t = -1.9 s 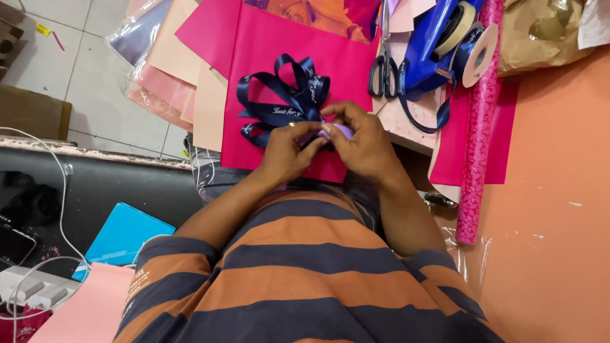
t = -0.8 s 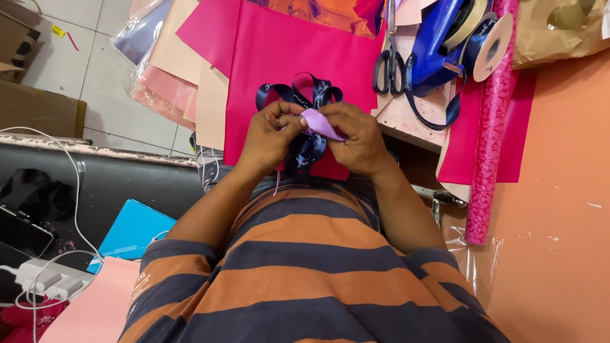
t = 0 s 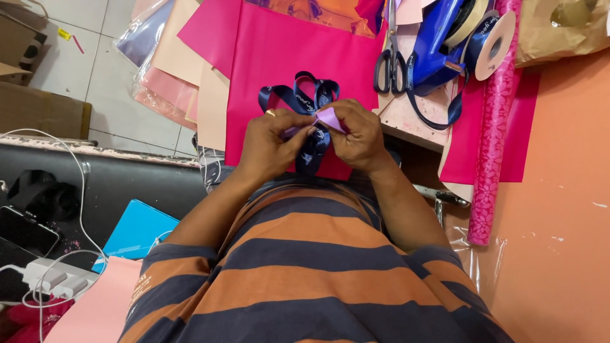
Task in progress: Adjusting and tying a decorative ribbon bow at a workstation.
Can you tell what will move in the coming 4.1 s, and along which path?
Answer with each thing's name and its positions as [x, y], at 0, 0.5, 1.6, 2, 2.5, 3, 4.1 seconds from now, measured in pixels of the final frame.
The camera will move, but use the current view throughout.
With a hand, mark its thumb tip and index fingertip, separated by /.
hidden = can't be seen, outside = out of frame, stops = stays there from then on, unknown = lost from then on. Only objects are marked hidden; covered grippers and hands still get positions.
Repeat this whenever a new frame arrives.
navy ribbon bow: [307, 119] [308, 120] [305, 115] [304, 114] [302, 108] [300, 107] [326, 128]
purple ribbon strip: [326, 119] [320, 125] [323, 109] [315, 120] [316, 129] [317, 133] [345, 121]
left hand: [313, 130]/[316, 119] [309, 122]/[315, 127] [310, 122]/[311, 122] [309, 134]/[308, 126] [307, 134]/[307, 129] [307, 133]/[306, 127] [322, 144]/[310, 136]
right hand: [321, 118]/[323, 120] [321, 122]/[326, 128] [317, 129]/[317, 125] [323, 129]/[321, 126] [330, 129]/[332, 128] [329, 142]/[328, 144] [391, 59]/[408, 77]

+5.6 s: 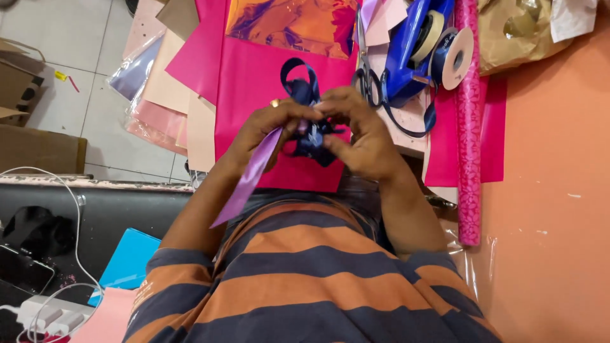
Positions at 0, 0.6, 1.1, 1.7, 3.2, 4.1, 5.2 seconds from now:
navy ribbon bow: [310, 114] [323, 101] [315, 109] [294, 141] [285, 126] [327, 131] [307, 112]
purple ribbon strip: [259, 162] [267, 140] [255, 101] [245, 101] [243, 67] [315, 149] [319, 135]
left hand: [299, 122]/[318, 119] [299, 117]/[294, 114] [299, 93]/[298, 100] [296, 100]/[294, 110] [280, 65]/[287, 93] [303, 147]/[298, 128] [292, 134]/[293, 135]
right hand: [322, 139]/[321, 106] [323, 124]/[331, 116] [312, 143]/[326, 142] [315, 123]/[316, 123] [299, 134]/[316, 84] [333, 115]/[345, 114] [323, 132]/[320, 128]

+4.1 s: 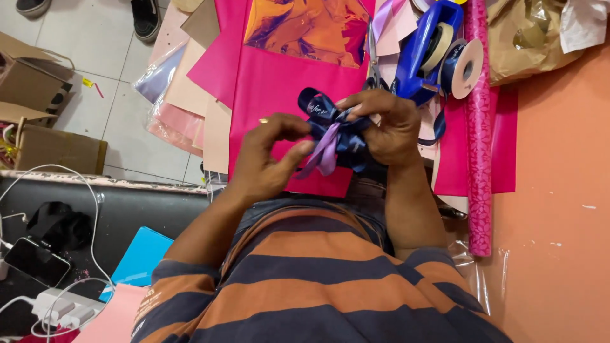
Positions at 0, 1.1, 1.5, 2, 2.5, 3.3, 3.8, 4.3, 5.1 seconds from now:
navy ribbon bow: [335, 131] [316, 114] [323, 125] [338, 110] [335, 121] [331, 106] [321, 90] [317, 87] [320, 127]
purple ribbon strip: [324, 149] [328, 137] [323, 152] [287, 177] [331, 127] [323, 126] [327, 112] [320, 116] [303, 96]
left hand: [312, 146]/[308, 128] [301, 136]/[302, 137] [303, 147]/[311, 142] [305, 123]/[310, 124] [313, 126]/[312, 120] [336, 136]/[334, 118] [333, 119]/[329, 100] [315, 119]/[320, 107] [318, 126]/[320, 134]
right hand: [342, 116]/[354, 115] [332, 134]/[329, 130] [348, 116]/[348, 106] [364, 119]/[356, 130] [352, 132]/[350, 140] [345, 146]/[336, 132] [341, 140]/[331, 139] [335, 141]/[330, 149] [323, 133]/[322, 116]

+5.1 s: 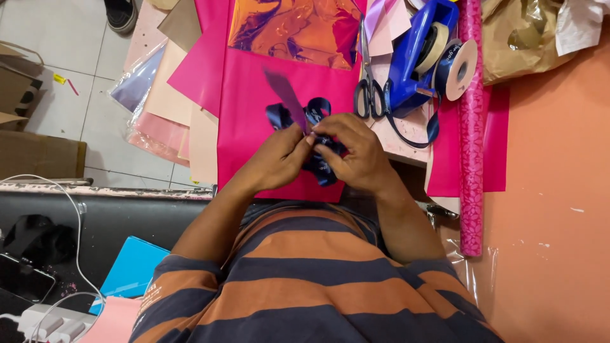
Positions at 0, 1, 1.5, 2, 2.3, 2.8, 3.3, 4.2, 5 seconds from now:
navy ribbon bow: [313, 138] [307, 133] [311, 121] [300, 111] [315, 147] [323, 167] [299, 136] [346, 170] [332, 141]
purple ribbon strip: [294, 107] [319, 121] [309, 122] [301, 124] [317, 141] [324, 151] [321, 139] [345, 150] [288, 183]
left hand: [310, 137]/[312, 143] [314, 149]/[313, 145] [312, 147]/[319, 146] [319, 142]/[320, 141] [311, 143]/[312, 135] [316, 153]/[314, 145] [302, 135]/[309, 142] [330, 168]/[326, 163] [329, 140]/[343, 145]
right hand: [316, 146]/[314, 128] [323, 144]/[321, 150] [322, 136]/[318, 133] [311, 139]/[316, 130] [333, 142]/[340, 148] [345, 142]/[348, 162] [324, 160]/[334, 146] [399, 99]/[394, 132] [325, 188]/[323, 119]

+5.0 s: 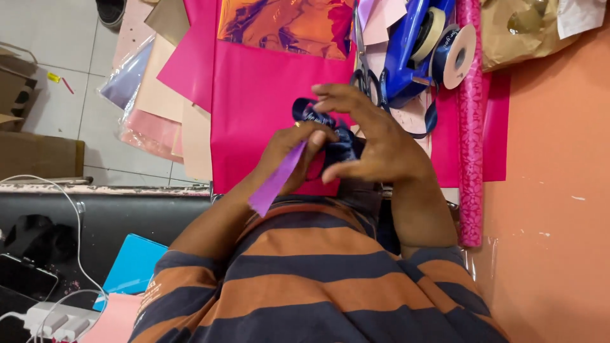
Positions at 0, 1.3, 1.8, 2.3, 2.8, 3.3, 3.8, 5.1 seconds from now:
navy ribbon bow: [326, 131] [330, 127] [291, 134] [302, 139] [314, 127] [315, 86] [316, 91] [293, 55]
purple ribbon strip: [281, 176] [310, 162] [254, 88] [243, 76] [286, 103] [281, 93] [275, 84] [245, 85]
left hand: [322, 131]/[337, 136] [315, 146]/[310, 172] [220, 56]/[246, 98] [213, 19]/[240, 63] [311, 123]/[330, 95] [288, 73]/[295, 61] [272, 90]/[296, 66] [250, 70]/[256, 58]
right hand: [317, 180]/[313, 110] [352, 82]/[344, 106] [346, 141]/[333, 137] [328, 129]/[323, 124] [332, 99]/[329, 108] [454, 49]/[472, 7] [315, 107]/[328, 73] [318, 109]/[323, 76]

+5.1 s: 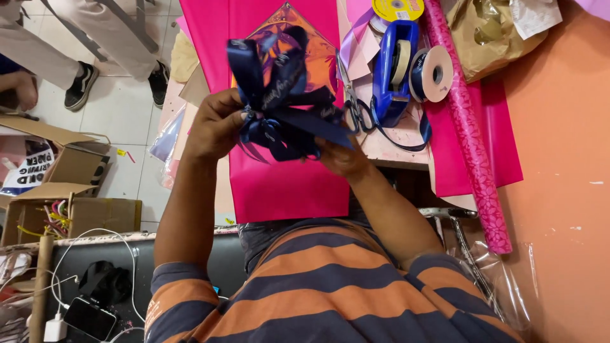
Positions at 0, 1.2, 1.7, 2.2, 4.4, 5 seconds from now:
navy ribbon bow: [284, 100] outside [294, 32] outside [426, 35] [426, 35]
purple ribbon strip: [250, 129] [153, 28] [302, 25] [407, 23] hidden hidden
spool of navy ribbon: [432, 73] [432, 73] [432, 73] [432, 73] [444, 93] [432, 92]
loose length of navy ribbon: [412, 147] [412, 147] [412, 147] [412, 147] [264, 218] [321, 179]
left hand: [251, 117]/[255, 107] outside [293, 6]/[298, 3] outside [158, 150]/[155, 147] [261, 147]/[255, 158]
right hand: [314, 139]/[313, 112] [351, 132]/[354, 131] [348, 130]/[349, 128] [351, 131]/[351, 131] [448, 99]/[464, 59] [322, 211]/[314, 173]

